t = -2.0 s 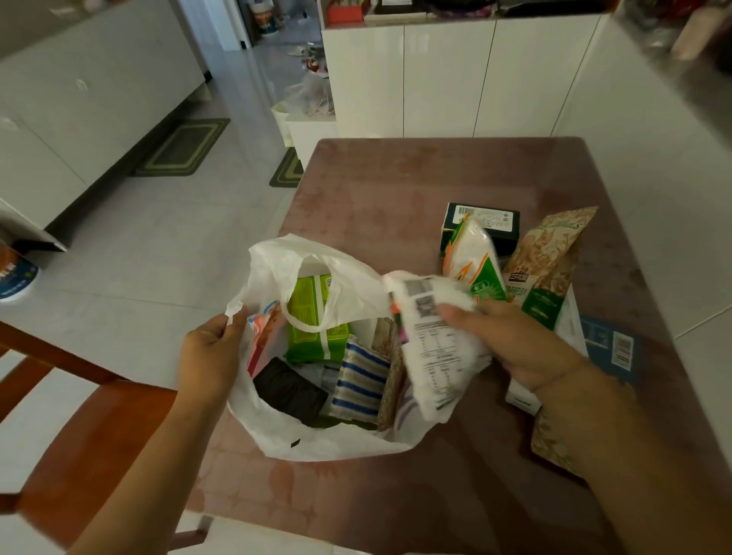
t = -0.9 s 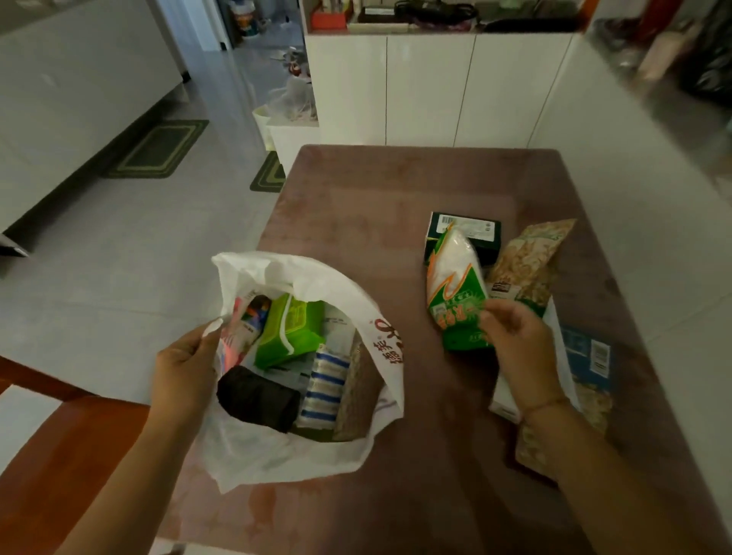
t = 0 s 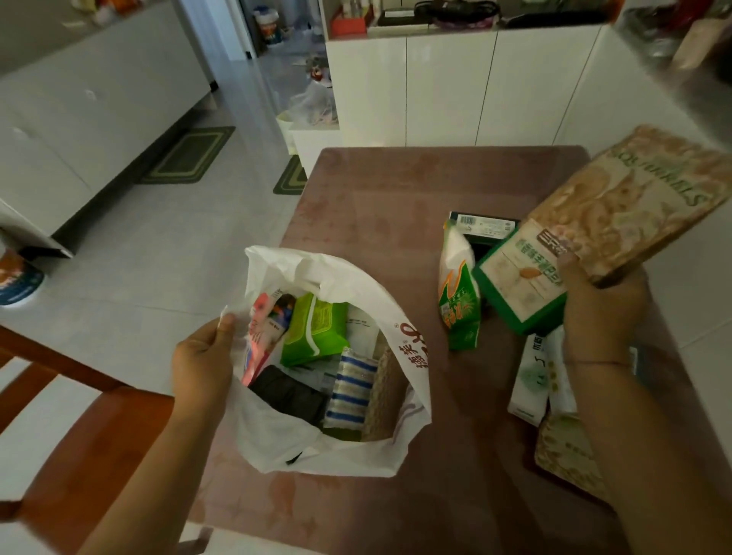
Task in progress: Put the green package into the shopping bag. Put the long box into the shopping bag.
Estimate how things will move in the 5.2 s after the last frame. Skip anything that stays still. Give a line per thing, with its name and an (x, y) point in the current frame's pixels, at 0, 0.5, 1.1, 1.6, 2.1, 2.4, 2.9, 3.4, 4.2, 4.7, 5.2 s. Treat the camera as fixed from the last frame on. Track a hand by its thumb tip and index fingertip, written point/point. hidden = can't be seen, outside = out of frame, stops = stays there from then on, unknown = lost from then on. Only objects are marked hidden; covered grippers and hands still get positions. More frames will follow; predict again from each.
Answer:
white plastic shopping bag: (329, 364) (339, 378) (340, 387) (341, 373) (347, 370) (345, 370) (335, 373) (331, 370) (323, 351) (339, 335) (339, 354)
tan and green almond bag: (595, 229) (327, 322) (317, 380) (304, 327) (357, 307) stops
green and white pouch: (459, 288) (459, 288) (459, 288) (459, 288) (469, 289) (467, 278) (291, 361) (273, 369) (329, 368) stops
left hand: (226, 312)/(244, 314) (239, 325)/(261, 330) (242, 336)/(265, 336) (260, 330)/(277, 332) (258, 325)/(278, 329) (260, 325)/(278, 330) (244, 316)/(263, 335) (243, 307)/(266, 330) (238, 306)/(255, 318) (239, 302)/(253, 307) (248, 295)/(260, 296)
right hand: (563, 249)/(583, 245) (330, 334)/(344, 315) (334, 374)/(329, 368) (300, 323)/(308, 318) (461, 295)/(490, 288) (477, 279)/(482, 277) (300, 358)/(306, 348) (278, 363)/(271, 319) (388, 242)/(392, 202) (393, 169)/(390, 176) (387, 329)/(383, 328)

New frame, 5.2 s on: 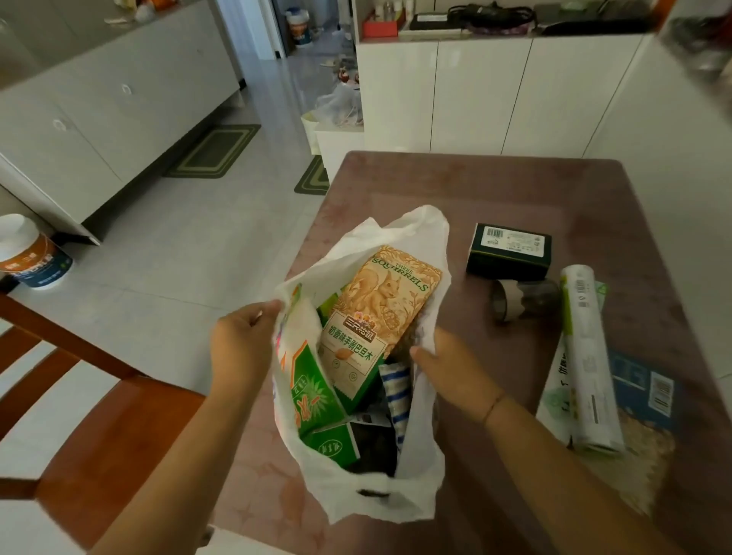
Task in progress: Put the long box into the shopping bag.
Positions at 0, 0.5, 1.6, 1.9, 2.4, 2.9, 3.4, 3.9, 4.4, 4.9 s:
white plastic shopping bag: (360, 366) (392, 360) (394, 370) (394, 374) (393, 363) (396, 361) (397, 367) (395, 373) (384, 384) (388, 366)
white and lime cling film roll: (589, 357) (589, 357) (507, 258) (401, 357) (395, 342) (495, 353) stops
long mint-green foil box: (558, 383) (558, 383) (558, 383) (558, 383) (558, 383) (558, 383) (574, 363) (502, 312) (421, 417) (397, 346)
left hand: (273, 301)/(284, 302) (325, 286)/(332, 298) (331, 288)/(343, 309) (326, 282)/(334, 309) (331, 281)/(333, 305) (330, 280)/(343, 299) (331, 280)/(342, 301) (335, 283)/(338, 320) (337, 282)/(350, 298) (330, 283)/(346, 280)
right hand: (410, 343)/(405, 342) (448, 333)/(433, 326) (488, 270)/(495, 241) (379, 376)/(397, 342) (367, 331)/(404, 307) (526, 308)/(541, 306) (541, 351)/(579, 344) (448, 295)/(473, 273) (395, 411)/(426, 350) (371, 326)/(393, 291)

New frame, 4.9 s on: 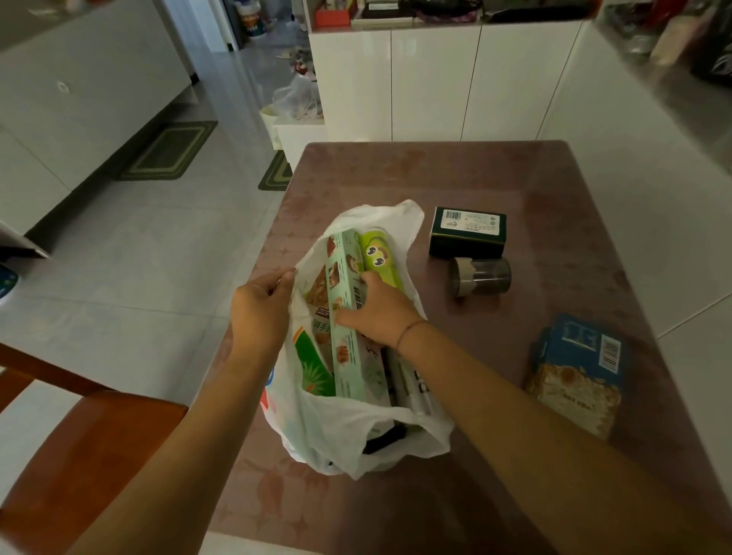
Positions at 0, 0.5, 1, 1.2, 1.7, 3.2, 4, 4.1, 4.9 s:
white plastic shopping bag: (352, 349) (360, 349) (399, 360) (398, 359) (394, 359) (342, 356) stops
long mint-green foil box: (355, 326) (434, 345) (434, 345) (434, 345) (434, 345) (434, 345) (434, 345) (434, 345) (429, 298)
blue and tan snack bag: (576, 380) (576, 380) (578, 395) (564, 392) (586, 318) (357, 279) (328, 317) stops
left hand: (288, 271)/(305, 268) (285, 266)/(298, 267) (307, 274)/(320, 285) (310, 279)/(316, 278) (312, 280)/(320, 288) (266, 274)/(274, 284) (334, 280)/(299, 231) (360, 303)/(335, 240) (360, 305)/(335, 245)
right hand: (333, 311)/(354, 276) (388, 278)/(399, 257) (549, 361)/(602, 379) (548, 364)/(571, 380) (583, 283)/(576, 292) (349, 251)/(357, 238) (328, 314)/(352, 283) (336, 312)/(349, 285) (426, 314)/(449, 302)

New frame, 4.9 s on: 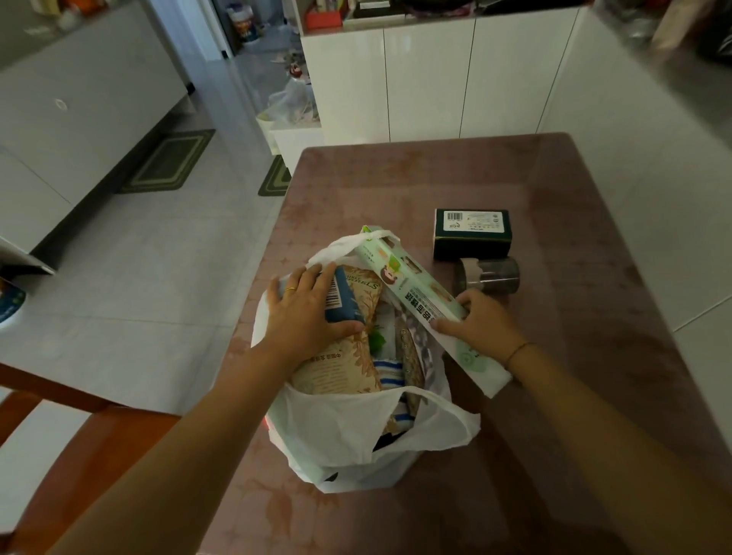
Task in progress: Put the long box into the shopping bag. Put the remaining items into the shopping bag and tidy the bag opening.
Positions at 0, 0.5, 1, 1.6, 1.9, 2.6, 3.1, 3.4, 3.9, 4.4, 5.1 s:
white plastic shopping bag: (355, 378) (355, 378) (355, 378) (355, 378) (355, 378) (339, 380) (332, 391) (330, 387) (337, 357) (338, 356) (339, 346)
white and lime cling film roll: (488, 337) (488, 337) (442, 323) (388, 340) (354, 345) (350, 340) (352, 363) (351, 359) (332, 355) (334, 370) (331, 364)
long mint-green foil box: (432, 309) (369, 335) (373, 335) (360, 337) (383, 331) (387, 326) (388, 345) (386, 332) (365, 315) (367, 334) (364, 329)
blue and tan snack bag: (334, 334) (284, 324) stops
left hand: (362, 317)/(333, 256) (385, 320)/(391, 286) (383, 340)/(389, 300) (347, 302)/(357, 291) (374, 306)/(387, 286) (372, 309)/(375, 297) (370, 313)/(378, 321) (400, 364)/(405, 335) (374, 362)/(380, 321) (392, 310)/(385, 281) (368, 235)/(347, 201)
right hand: (430, 323)/(454, 309) (363, 318)/(364, 310) (455, 366)/(470, 341) (376, 344)/(381, 331) (337, 351)/(348, 339) (426, 436)/(420, 456) (396, 294)/(386, 287) (390, 277)/(385, 286) (388, 175)/(386, 182) (386, 175)/(382, 183) (365, 173)/(359, 180)

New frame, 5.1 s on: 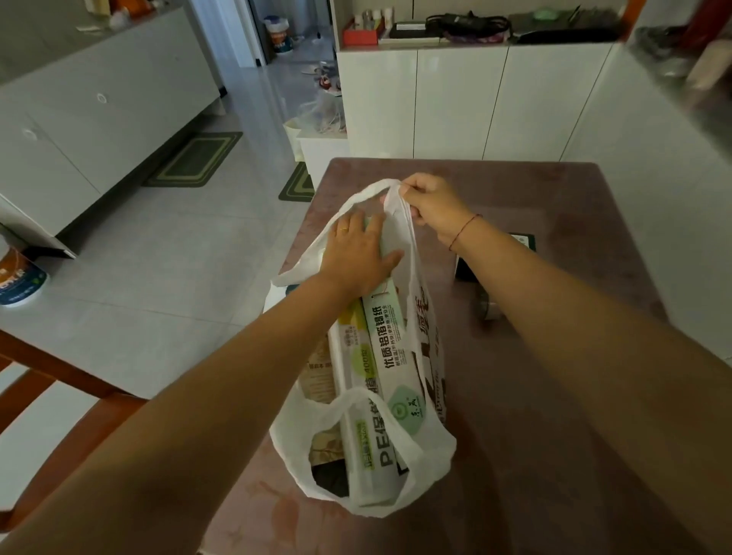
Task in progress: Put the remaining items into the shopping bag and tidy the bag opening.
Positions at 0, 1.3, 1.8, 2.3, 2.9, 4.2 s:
white plastic shopping bag: (360, 355) hidden (384, 372) (467, 331) (472, 327) (392, 334)
white and lime cling film roll: (359, 372) (357, 299) stops
long mint-green foil box: (392, 341) (407, 263) stops
smoky clear cup with beige band: (489, 304) (489, 304) hidden hidden hidden (497, 292)

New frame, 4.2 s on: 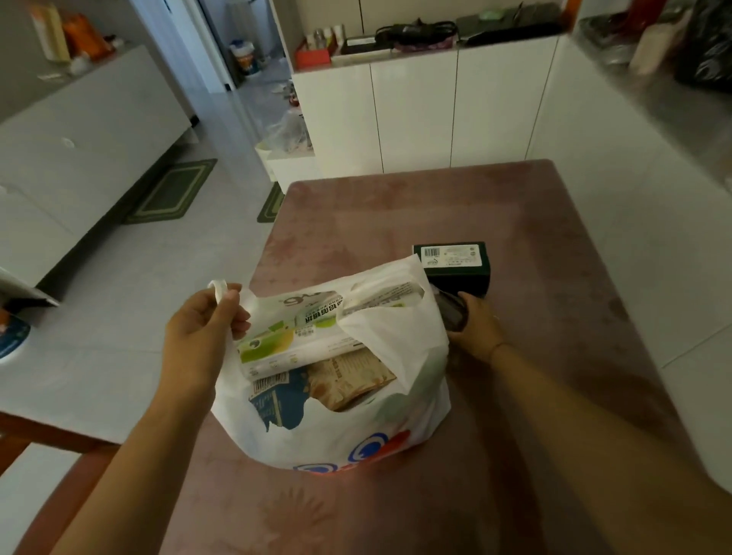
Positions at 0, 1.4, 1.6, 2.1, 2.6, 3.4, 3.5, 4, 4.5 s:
white plastic shopping bag: (337, 372) (316, 391) (326, 383) (342, 369) (335, 372) (310, 400) (301, 400) (298, 391) (299, 382)
smoky clear cup with beige band: (450, 310) (276, 394) stops
dark green tissue pack: (452, 267) (452, 267) (452, 267) (442, 265) (451, 277) (259, 311) (252, 315) (258, 313) (247, 307)
left hand: (229, 287)/(242, 286) (165, 291)/(195, 277) (182, 286)/(211, 273) (199, 281)/(222, 272) (186, 289)/(212, 277) (172, 283)/(198, 267) (173, 280)/(205, 274) (183, 261)/(210, 244) (187, 277)/(208, 258)
right hand: (432, 332)/(456, 295) (334, 312)/(340, 265) (429, 274)/(454, 239) (439, 289)/(451, 230) (446, 299)/(470, 259) (289, 312)/(292, 296) (282, 314)/(273, 294) (251, 305)/(252, 298) (273, 254)/(311, 226)

